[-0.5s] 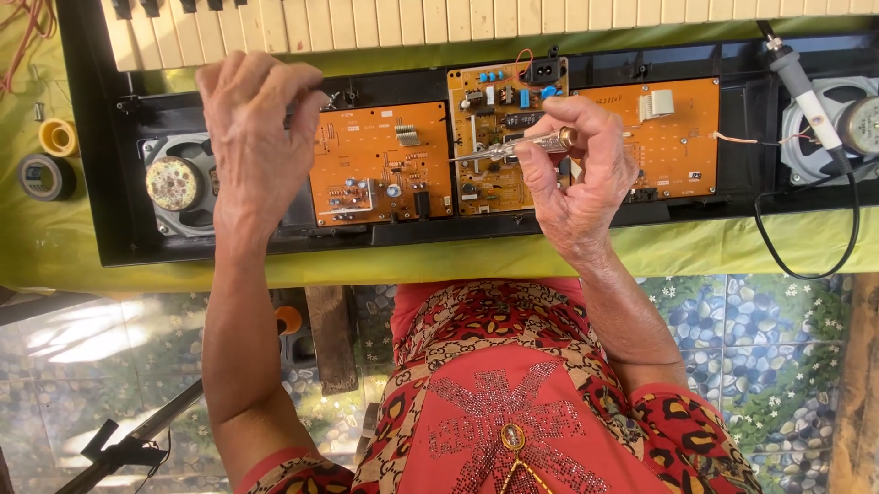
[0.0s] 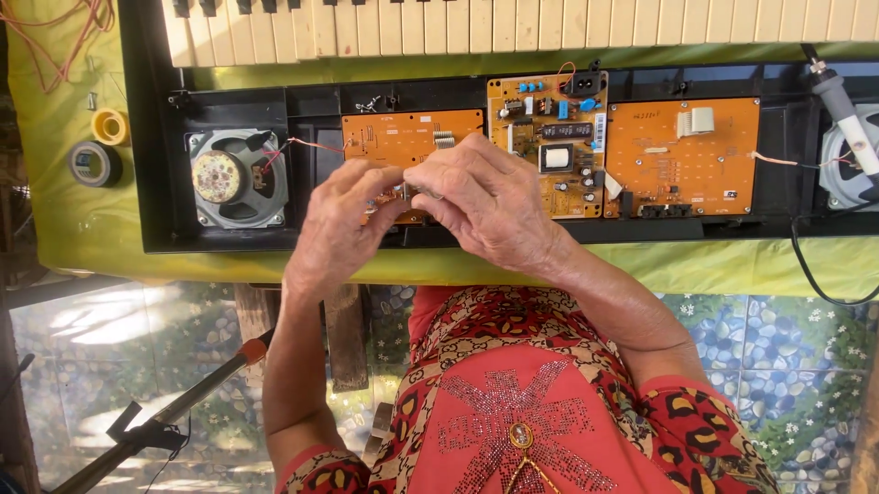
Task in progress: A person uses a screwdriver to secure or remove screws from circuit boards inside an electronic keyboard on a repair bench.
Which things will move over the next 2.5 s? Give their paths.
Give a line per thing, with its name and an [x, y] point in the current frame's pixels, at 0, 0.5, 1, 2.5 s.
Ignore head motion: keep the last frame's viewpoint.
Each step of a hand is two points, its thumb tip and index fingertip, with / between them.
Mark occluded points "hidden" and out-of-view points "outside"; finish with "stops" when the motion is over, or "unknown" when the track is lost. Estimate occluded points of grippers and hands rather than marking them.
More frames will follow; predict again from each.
clear-handled screwdriver with brass cap: [411, 189] [434, 199] [424, 206] [689, 178]
left hand: [405, 195]/[409, 177] [440, 207]/[431, 196] [429, 200]/[418, 205] [389, 207]/[383, 212]
right hand: [413, 191]/[410, 176] [415, 204]/[412, 180] [407, 212]/[403, 195] [700, 182]/[722, 171]

